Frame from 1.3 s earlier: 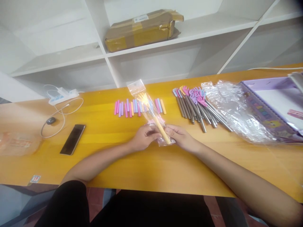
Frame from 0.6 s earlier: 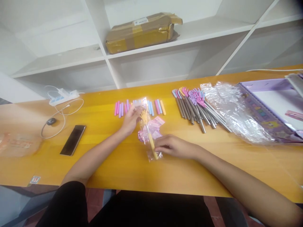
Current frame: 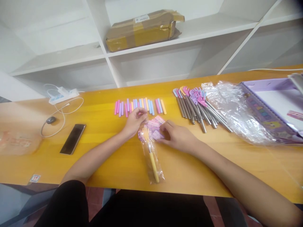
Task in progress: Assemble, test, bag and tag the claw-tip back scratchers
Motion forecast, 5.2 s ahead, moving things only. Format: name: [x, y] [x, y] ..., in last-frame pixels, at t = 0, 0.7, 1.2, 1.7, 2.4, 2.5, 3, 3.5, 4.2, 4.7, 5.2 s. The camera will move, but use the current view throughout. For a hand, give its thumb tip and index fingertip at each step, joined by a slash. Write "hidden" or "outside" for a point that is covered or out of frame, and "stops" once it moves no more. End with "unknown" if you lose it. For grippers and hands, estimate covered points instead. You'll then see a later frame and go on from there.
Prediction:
yellow back scratcher in clear bag: [151, 153] [153, 156] [155, 164] [159, 164] [161, 174] [161, 174] [161, 174] [162, 174] [162, 174] [160, 166] [161, 168]
purple label card: hidden [162, 131] [156, 137] [162, 133] [169, 122] [169, 123] [168, 124] [165, 146] [166, 142] [175, 118] [161, 125]
left hand: [149, 114]/[145, 114] [151, 117]/[147, 116] [157, 122]/[153, 122] [159, 124]/[158, 124] [165, 146]/[164, 142] [166, 150]/[164, 145] [164, 144]/[159, 144] [163, 144]/[162, 142] [161, 143]/[162, 142] [159, 125]/[157, 126] [160, 125]/[157, 126]
right hand: [158, 139]/[164, 133] [161, 129]/[163, 132] [163, 137]/[159, 138] [164, 134]/[166, 135] [169, 126]/[172, 125] [169, 125]/[171, 125] [169, 130]/[171, 128] [172, 145]/[175, 147] [166, 138]/[167, 140] [169, 124]/[172, 119] [167, 130]/[160, 120]

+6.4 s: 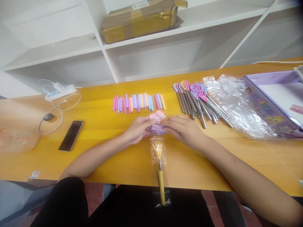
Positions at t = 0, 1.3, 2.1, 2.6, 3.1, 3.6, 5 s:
yellow back scratcher in clear bag: [160, 166] [159, 166] [161, 162] [159, 161] [158, 165] [159, 158] hidden
left hand: [159, 119]/[158, 125] [158, 118]/[161, 123] [164, 130]/[166, 127] [162, 129]/[164, 125] [163, 135]/[163, 127] [158, 130]/[160, 121] [155, 127]/[156, 126]
right hand: [165, 128]/[159, 126] [164, 126]/[162, 125] [167, 131]/[166, 133] [159, 129]/[159, 122] [163, 134]/[155, 125] [169, 128]/[166, 126] unknown

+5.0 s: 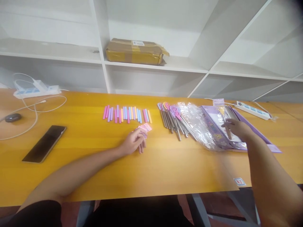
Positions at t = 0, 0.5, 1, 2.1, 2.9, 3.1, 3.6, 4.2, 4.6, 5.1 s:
telescopic metal scratcher with yellow claw: [170, 116] [170, 116] [170, 116] [170, 114] [176, 111] [176, 111] [176, 112] [181, 109] [172, 116] [181, 132]
yellow handle sleeve: [122, 115] [122, 115] [122, 115] [122, 115] [122, 115] [122, 115] [121, 112] [113, 101] [144, 123] [152, 141]
left hand: [145, 137]/[145, 137] [144, 138]/[145, 137] [145, 139]/[146, 137] [143, 134]/[144, 134] [124, 123]/[124, 108] [125, 122]/[124, 108] [125, 120]/[122, 105] [114, 105]/[110, 95] [142, 124]/[145, 122] [151, 140]/[151, 145]

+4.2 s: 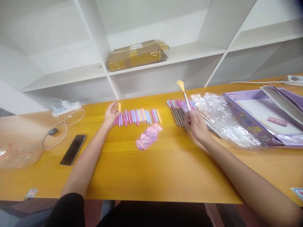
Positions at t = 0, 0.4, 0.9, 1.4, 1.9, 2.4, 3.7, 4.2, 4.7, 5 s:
telescopic metal scratcher with yellow claw: [187, 104] [177, 114] [189, 130] [189, 131] [184, 130] [177, 133] [163, 139] [162, 132] [148, 135] [144, 136]
yellow handle sleeve: [119, 107] [148, 125] [160, 142] [161, 144] [161, 144] [159, 147] [154, 148] [152, 138] [128, 141] [122, 138]
left hand: [121, 111]/[117, 102] [148, 126]/[152, 123] [159, 142]/[161, 146] [162, 146]/[165, 148] [161, 147]/[165, 141] [160, 151]/[165, 143] [156, 152]/[161, 145] [156, 141]/[158, 137] [149, 140]/[146, 137] [138, 132]/[138, 138]
right hand: [190, 110]/[189, 118] [172, 124]/[170, 127] [171, 130]/[170, 135] [171, 135]/[171, 140] [180, 123]/[179, 129] [194, 111]/[194, 118] [172, 126]/[174, 135] [174, 131]/[175, 121] [158, 135]/[153, 133] [157, 136]/[152, 135]

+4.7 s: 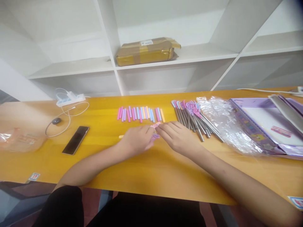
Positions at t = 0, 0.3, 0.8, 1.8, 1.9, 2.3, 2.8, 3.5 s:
telescopic metal scratcher with yellow claw: [155, 131] [152, 129] [176, 126] [177, 131] [177, 131] [168, 122] [155, 123] [155, 124]
yellow handle sleeve: [134, 135] [129, 130] [87, 121] [93, 126] [93, 126] [125, 123] [140, 123] [139, 123]
left hand: [152, 137]/[149, 134] [142, 128]/[141, 133] [100, 116]/[95, 125] [103, 124]/[100, 128] [101, 123]/[99, 128] [124, 124]/[127, 127] [140, 123]/[142, 125] [138, 120]/[139, 125]
right hand: [163, 132]/[157, 130] [161, 132]/[156, 131] [254, 132]/[249, 132] [241, 132]/[249, 137] unknown

